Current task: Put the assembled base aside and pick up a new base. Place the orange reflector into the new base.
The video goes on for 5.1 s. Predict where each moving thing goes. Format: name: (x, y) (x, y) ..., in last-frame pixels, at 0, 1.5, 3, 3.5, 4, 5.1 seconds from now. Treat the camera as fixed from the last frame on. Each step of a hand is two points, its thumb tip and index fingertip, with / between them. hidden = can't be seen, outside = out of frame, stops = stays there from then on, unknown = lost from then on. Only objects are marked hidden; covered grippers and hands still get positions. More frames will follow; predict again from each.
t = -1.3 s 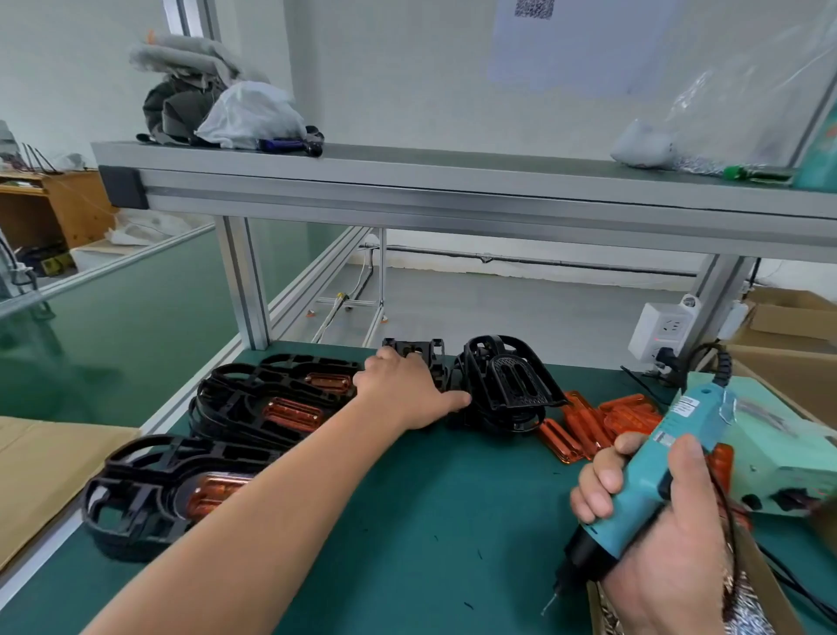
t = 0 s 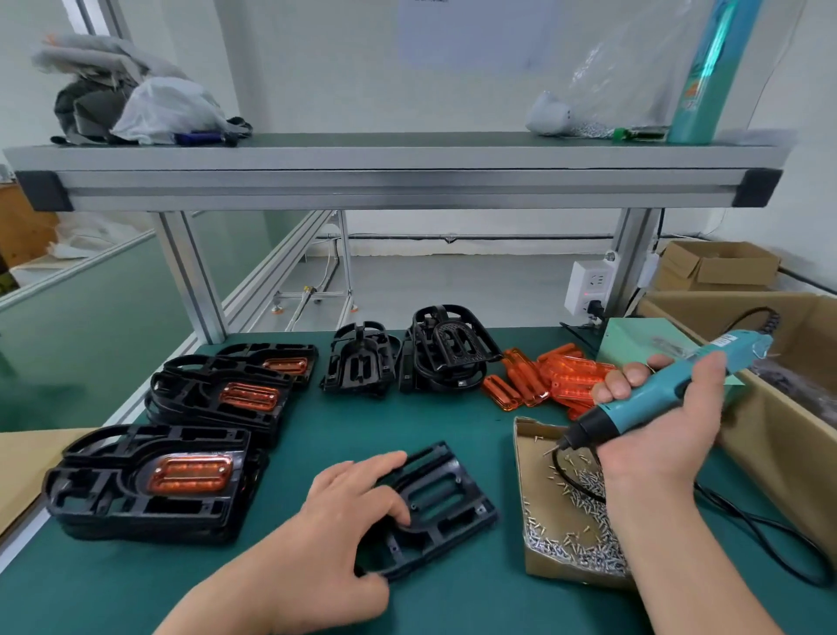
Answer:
teal electric screwdriver: (660, 390) (683, 400) hidden (621, 395) (622, 396) (650, 394)
black plastic base: (418, 513) (390, 539) stops
orange reflector: hidden hidden (412, 500) (433, 526) (431, 530) (425, 542)
left hand: (375, 580)/(413, 522) (564, 395)/(565, 368) (409, 476)/(415, 480) (428, 496)/(434, 496) (414, 494)/(437, 488) (516, 552)/(547, 549)
right hand: (705, 352)/(650, 364) (731, 360)/(680, 366) unknown

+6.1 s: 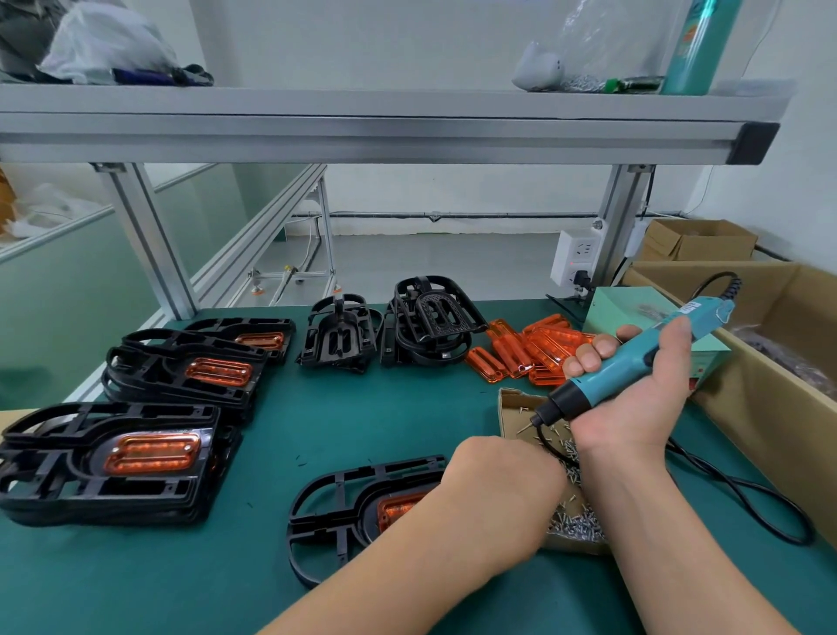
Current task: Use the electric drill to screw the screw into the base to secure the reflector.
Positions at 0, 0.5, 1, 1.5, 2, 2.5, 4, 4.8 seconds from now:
teal electric screwdriver: (630, 361) (629, 362) (629, 362) (626, 361) (617, 365) (589, 370) (562, 379) (541, 384)
small silver screw: hidden hidden hidden hidden (460, 444) hidden (455, 482) (441, 498)

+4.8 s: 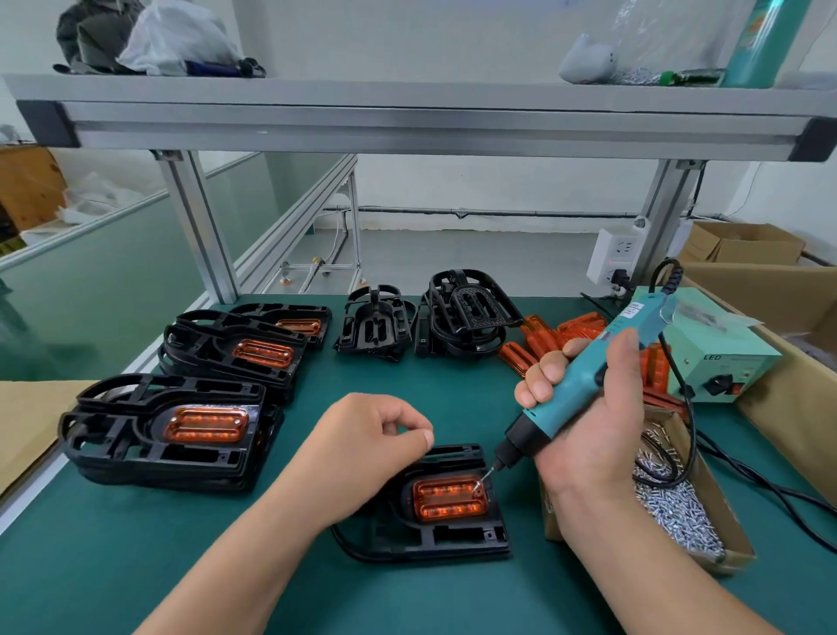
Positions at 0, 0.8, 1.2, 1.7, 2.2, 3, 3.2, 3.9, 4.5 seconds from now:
teal electric screwdriver: (585, 377) (566, 366) (532, 363) (502, 360) (499, 360) (498, 366) (544, 342) (584, 370) (585, 371)
black plastic base: (421, 508) (430, 512) (427, 516) (424, 514) (425, 514) (424, 517) (425, 515) (426, 525) (426, 525)
orange reflector: (449, 498) (459, 497) (460, 500) (459, 498) (458, 498) (459, 500) (459, 498) (465, 508) (465, 508)
left hand: (431, 432)/(433, 430) (464, 497)/(454, 464) (463, 498)/(454, 471) (463, 497)/(452, 472) (463, 497)/(454, 472) (464, 499)/(455, 474) (462, 499)/(451, 471) (434, 414)/(443, 430) (447, 436)/(466, 446)
right hand: (620, 332)/(567, 354) (563, 336)/(532, 357) (518, 350)/(491, 355) (478, 356)/(462, 364) (470, 353)/(459, 368) (469, 359)/(459, 386) (520, 334)/(492, 349) (623, 320)/(572, 344) (622, 323)/(570, 346)

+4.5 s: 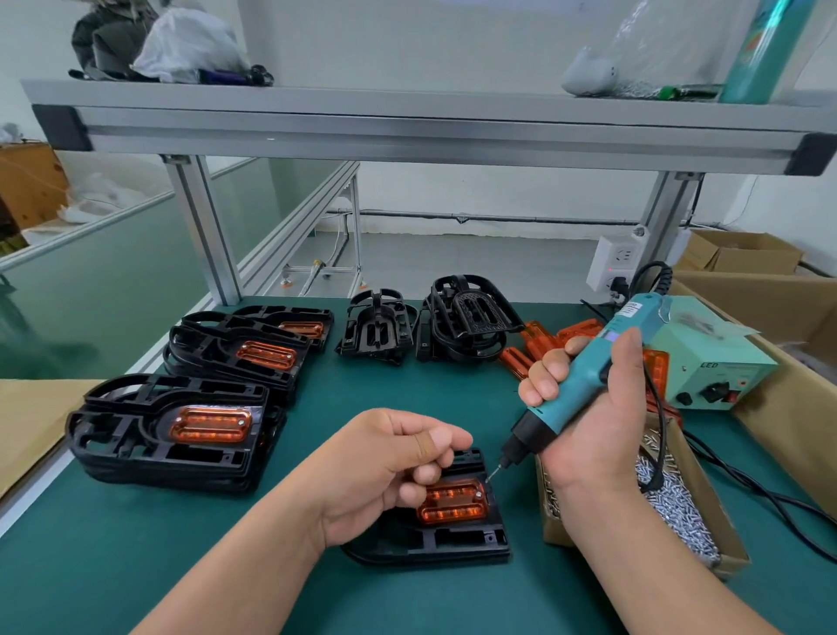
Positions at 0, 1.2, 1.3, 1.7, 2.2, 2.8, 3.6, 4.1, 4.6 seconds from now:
teal electric screwdriver: (585, 377) (597, 374) (596, 374) (593, 376) (592, 377) (590, 377) (563, 376) (505, 374) (486, 367)
black plastic base: (425, 517) (425, 517) (425, 517) (425, 517) (425, 517) (425, 517) (425, 517) (404, 523) (405, 522)
small silver screw: hidden (481, 477) (485, 477) (485, 477) (483, 478) (482, 476) (455, 479) (426, 490) hidden
left hand: (448, 440)/(468, 450) (473, 486)/(483, 474) (476, 487)/(483, 469) (476, 488)/(483, 468) (474, 489)/(481, 469) (475, 486)/(477, 464) (416, 419)/(417, 432) (420, 453)/(411, 444) (418, 458)/(412, 439)
right hand: (622, 331)/(571, 352) (648, 328)/(584, 346) (647, 329)/(584, 347) (644, 329)/(580, 348) (642, 331)/(579, 351) (636, 327)/(574, 350) (608, 329)/(551, 354) (514, 335)/(479, 360) (481, 340)/(455, 359)

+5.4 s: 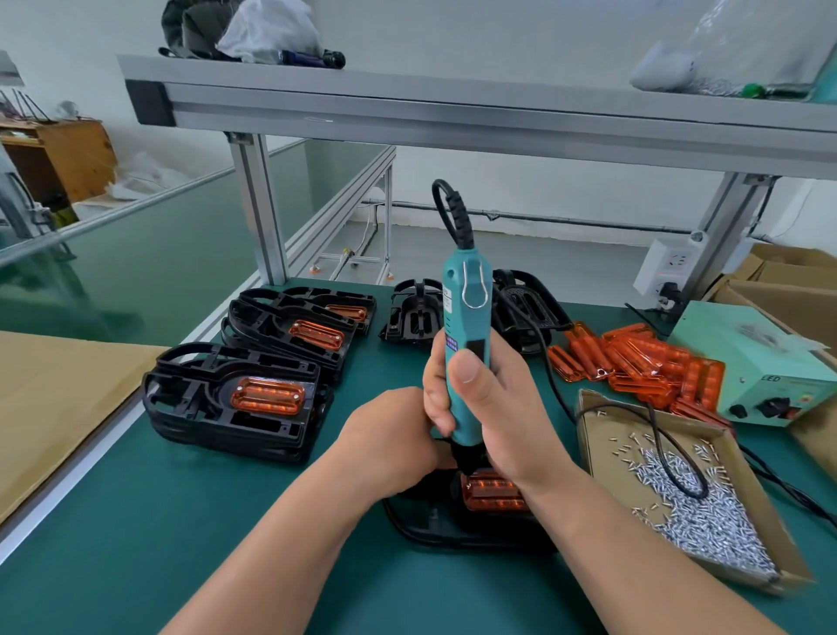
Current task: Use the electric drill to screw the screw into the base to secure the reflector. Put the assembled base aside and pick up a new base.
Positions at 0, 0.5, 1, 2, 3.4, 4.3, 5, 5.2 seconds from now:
teal electric screwdriver: (467, 351) (473, 353) (501, 359) (640, 352) (629, 362) (617, 366) stops
black plastic base: (464, 507) (466, 505) (469, 506) (451, 517) (288, 409) (300, 336) (312, 335) (337, 345)
orange reflector: (493, 492) (493, 492) (493, 492) (474, 506) (309, 398) (317, 335) (333, 338) (357, 346)
left hand: (453, 448)/(434, 446) (441, 440)/(429, 442) (449, 447)/(430, 445) (444, 462)/(447, 454) (301, 348)/(311, 343) (281, 295)/(307, 303) (310, 299)/(312, 294) (319, 302)/(328, 301)
right hand: (446, 346)/(440, 368) (452, 350)/(443, 385) (480, 351)/(456, 375) (670, 305)/(614, 330) (656, 316)/(601, 344) (643, 317)/(591, 344) stops

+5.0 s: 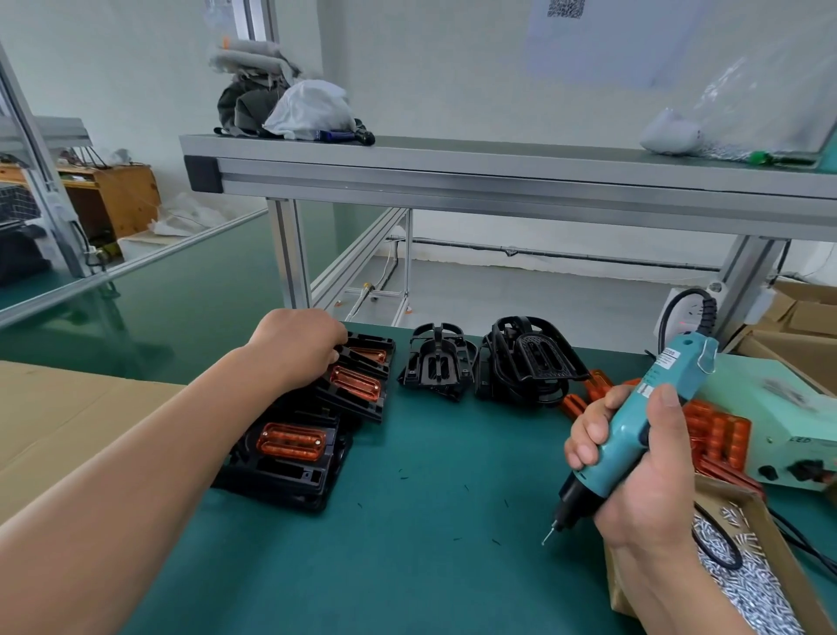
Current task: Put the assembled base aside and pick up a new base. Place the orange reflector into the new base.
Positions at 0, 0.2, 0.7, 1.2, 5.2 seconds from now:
teal electric screwdriver: (634, 428) (637, 428) (638, 426) (640, 427) (755, 437)
black plastic base: (333, 380) (357, 389) (365, 394) (356, 384) (356, 384)
orange reflector: (353, 382) (376, 391) (387, 394) stops
black plastic base: (437, 359) (437, 359) (437, 359) (440, 349) (519, 577)
left hand: (333, 346)/(335, 341) (342, 348)/(350, 347) (388, 340)/(385, 351) (449, 377)/(443, 376) (606, 433)/(601, 443)
right hand: (655, 386)/(610, 404) (656, 386)/(610, 405) (660, 380)/(611, 404) (667, 385)/(615, 406) (819, 401)/(747, 401)

